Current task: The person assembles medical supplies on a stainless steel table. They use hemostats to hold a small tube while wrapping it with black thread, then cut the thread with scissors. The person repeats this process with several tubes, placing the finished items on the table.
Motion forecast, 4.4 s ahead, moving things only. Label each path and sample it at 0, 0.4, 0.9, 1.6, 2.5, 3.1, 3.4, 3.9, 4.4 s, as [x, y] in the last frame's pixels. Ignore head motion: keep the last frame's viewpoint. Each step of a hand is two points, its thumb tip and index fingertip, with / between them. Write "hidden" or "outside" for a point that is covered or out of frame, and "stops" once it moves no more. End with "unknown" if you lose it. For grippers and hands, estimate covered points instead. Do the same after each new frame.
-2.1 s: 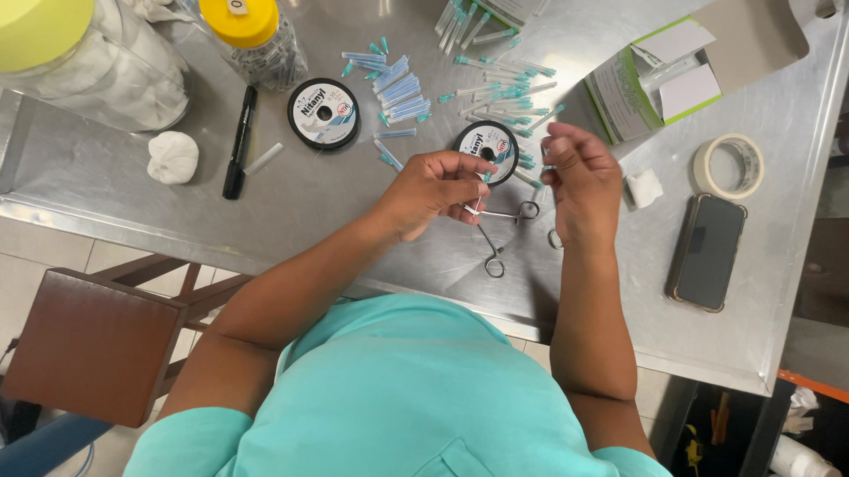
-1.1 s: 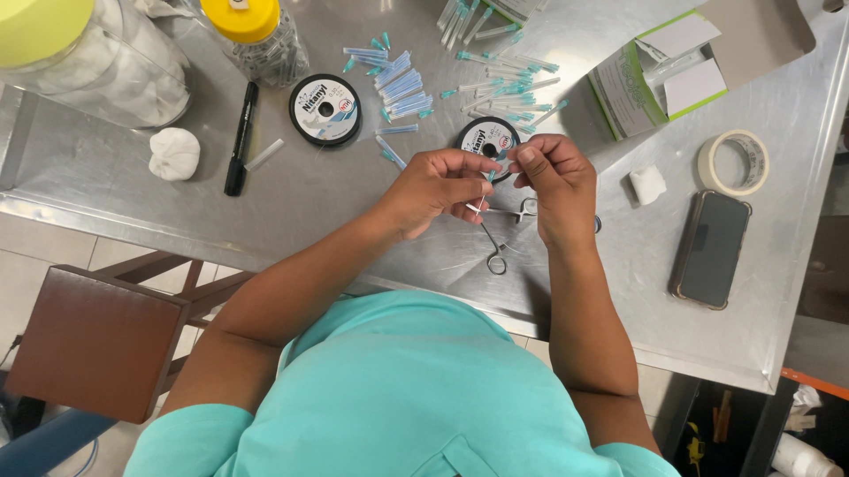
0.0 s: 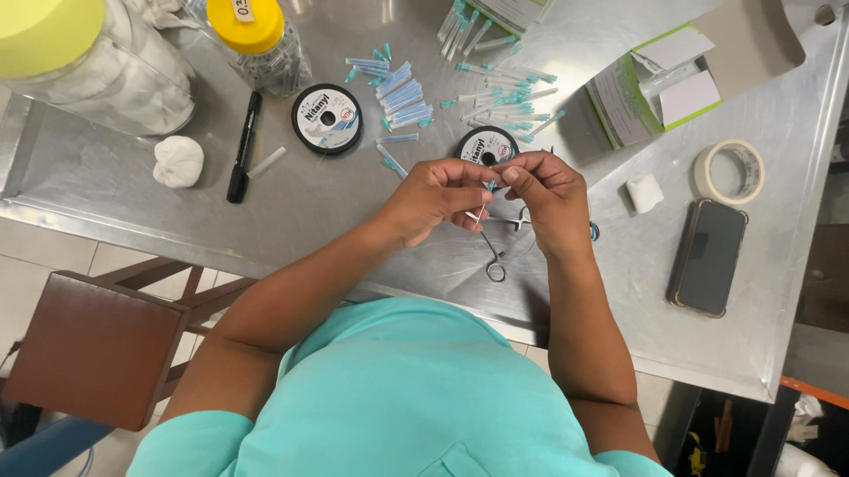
steel hemostat clamp: [494, 232] [494, 232] [494, 232] [485, 235] [481, 213] [469, 180] [471, 194] [485, 221] [474, 223]
teal plastic needle hub: [491, 184] [478, 166] outside [443, 105] [436, 99] hidden hidden hidden hidden
thin needle with fine thread: [486, 197] [479, 177] [463, 152] [436, 114] [427, 105] [453, 127] [459, 137] [478, 164] [470, 171]
left hand: [491, 198]/[497, 177] [479, 174]/[483, 154] [331, 4]/outside [439, 120]/[431, 109] [426, 106]/[421, 101] [444, 129]/[436, 125] [446, 139]/[439, 138] [465, 166]/[457, 163] [455, 175]/[449, 165]
right hand: [506, 166]/[507, 165] [506, 169]/[504, 151] [527, 237]/[522, 224] [505, 268]/[508, 227] [475, 262]/[477, 240] [450, 221]/[456, 221] [451, 232]/[458, 238] [464, 258]/[464, 255] [450, 261]/[461, 261]

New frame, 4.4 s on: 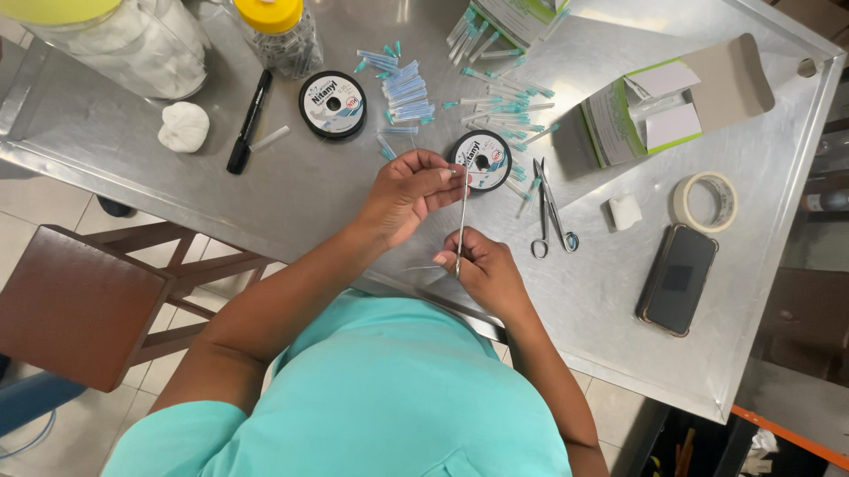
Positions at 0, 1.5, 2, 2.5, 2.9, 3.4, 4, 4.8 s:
steel hemostat clamp: [462, 221] [465, 223] [465, 225] [465, 224] [475, 225] [475, 197] [475, 220] [459, 241]
thin needle with fine thread: [463, 172] [467, 172] [468, 173] [466, 173] [468, 177] [469, 171] [470, 151] [463, 167]
left hand: [449, 174]/[444, 164] [458, 173]/[461, 173] [460, 173]/[464, 174] [459, 172]/[464, 174] [463, 174]/[472, 176] [466, 161]/[466, 162] [459, 152]/[467, 152] [453, 162]/[463, 166]
right hand: [435, 255]/[446, 257] [440, 255]/[451, 258] [442, 258]/[450, 259] [440, 256]/[448, 259] [480, 270]/[453, 270] [453, 233]/[478, 229] [444, 265]/[462, 239] [481, 218]/[485, 208]

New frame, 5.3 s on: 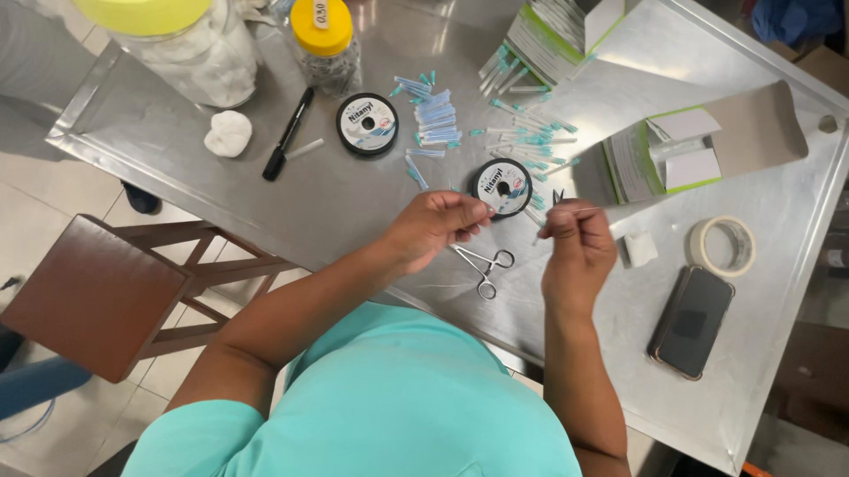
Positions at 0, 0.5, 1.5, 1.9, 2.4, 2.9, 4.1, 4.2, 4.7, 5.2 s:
thin needle with fine thread: [495, 213] [389, 146] [464, 189] [495, 207] [488, 215] [482, 222] [496, 221] stops
left hand: [483, 208]/[488, 210] [383, 146]/[386, 150] [386, 162]/[393, 153] [488, 219]/[491, 211] [478, 216]/[473, 218] [476, 228]/[470, 223] [491, 230]/[492, 221] stops
right hand: [559, 206]/[559, 221] [837, 295]/[828, 307] [558, 190]/[563, 200] [504, 198]/[512, 205] [495, 217]/[503, 220] [489, 223]/[494, 214] [503, 206]/[502, 213] stops

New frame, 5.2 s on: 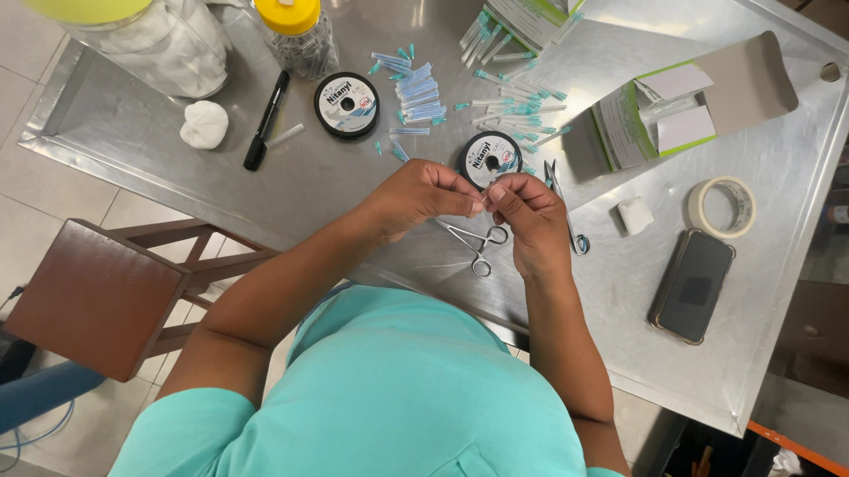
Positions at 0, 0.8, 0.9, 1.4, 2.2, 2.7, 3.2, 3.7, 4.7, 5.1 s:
steel hemostat clamp: [471, 241] [471, 241] [471, 241] [466, 238] [483, 254] [481, 202] [489, 211] [493, 216] [486, 215] [486, 202]
thin needle with fine thread: [484, 201] [487, 201] [487, 202] [479, 175] [485, 142] [489, 172] [490, 184] [492, 187] [486, 184] [475, 162]
left hand: [482, 209]/[484, 199] [484, 210]/[485, 198] [485, 209]/[485, 198] [478, 175]/[478, 170] [484, 139]/[487, 135] [488, 171]/[489, 163] [487, 180]/[490, 173] [484, 188]/[487, 181] [480, 183]/[486, 177] [470, 158]/[476, 158]
right hand: [493, 187]/[494, 189] [495, 185]/[496, 191] [495, 184]/[498, 191] [483, 277]/[487, 243] [479, 280]/[498, 264] [499, 239]/[448, 232] [520, 249]/[460, 247] [525, 259]/[470, 266] [518, 260]/[447, 258] [516, 231]/[451, 247]

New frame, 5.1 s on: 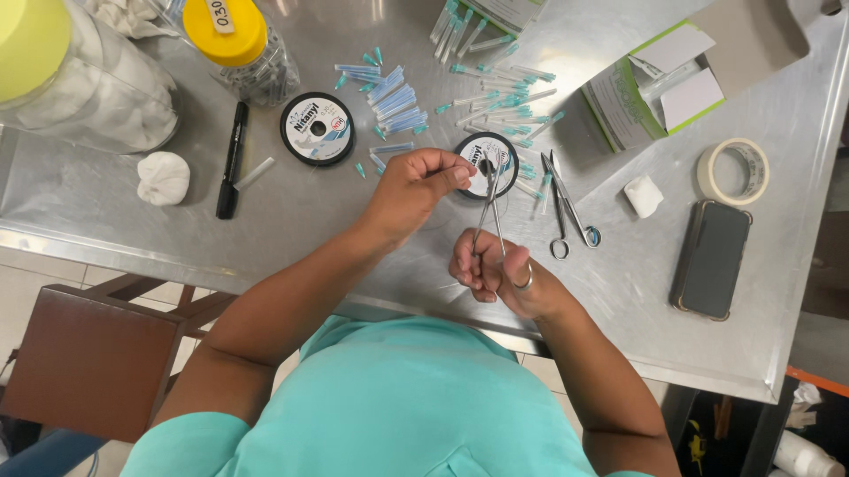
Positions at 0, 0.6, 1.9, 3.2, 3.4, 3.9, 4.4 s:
steel hemostat clamp: [492, 217] [492, 211] [489, 218] [498, 235] [500, 237] [494, 245] [498, 249]
thin needle with fine thread: [472, 172] [482, 183] [479, 185] [478, 190] [477, 192] [476, 196] [479, 200]
left hand: [467, 169]/[473, 168] [477, 184]/[480, 178] [475, 188]/[480, 181] [473, 191]/[478, 191] [472, 193]/[478, 195] [470, 198]/[475, 199] [473, 202]/[477, 205]
right hand: [532, 248]/[459, 267] [547, 234]/[477, 266] [522, 239]/[492, 272] [475, 281]/[496, 275] [475, 278]/[495, 277] [468, 286]/[486, 283] [472, 290]/[487, 274]

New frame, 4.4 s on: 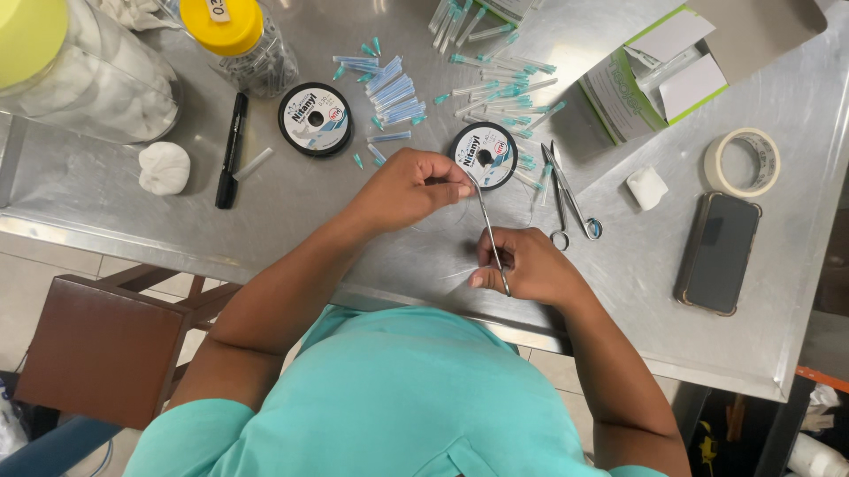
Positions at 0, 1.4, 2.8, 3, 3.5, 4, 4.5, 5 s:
steel hemostat clamp: [491, 237] [472, 275] stops
thin needle with fine thread: [472, 188] [475, 179] [475, 182] [486, 191] [483, 182] [474, 175] [464, 154] [463, 151]
left hand: [466, 190]/[470, 193] [464, 184]/[473, 183] [472, 182]/[485, 163] [476, 208]/[489, 191] [473, 193]/[489, 178] [470, 177]/[484, 149] [463, 162]/[476, 134] [458, 158]/[474, 129]
right hand: [467, 279]/[483, 264] [485, 165]/[483, 170] [483, 182]/[479, 183] [503, 164]/[502, 168] [502, 171]/[496, 175] [492, 181]/[483, 186] [471, 186]/[468, 188] [476, 183]/[475, 184]

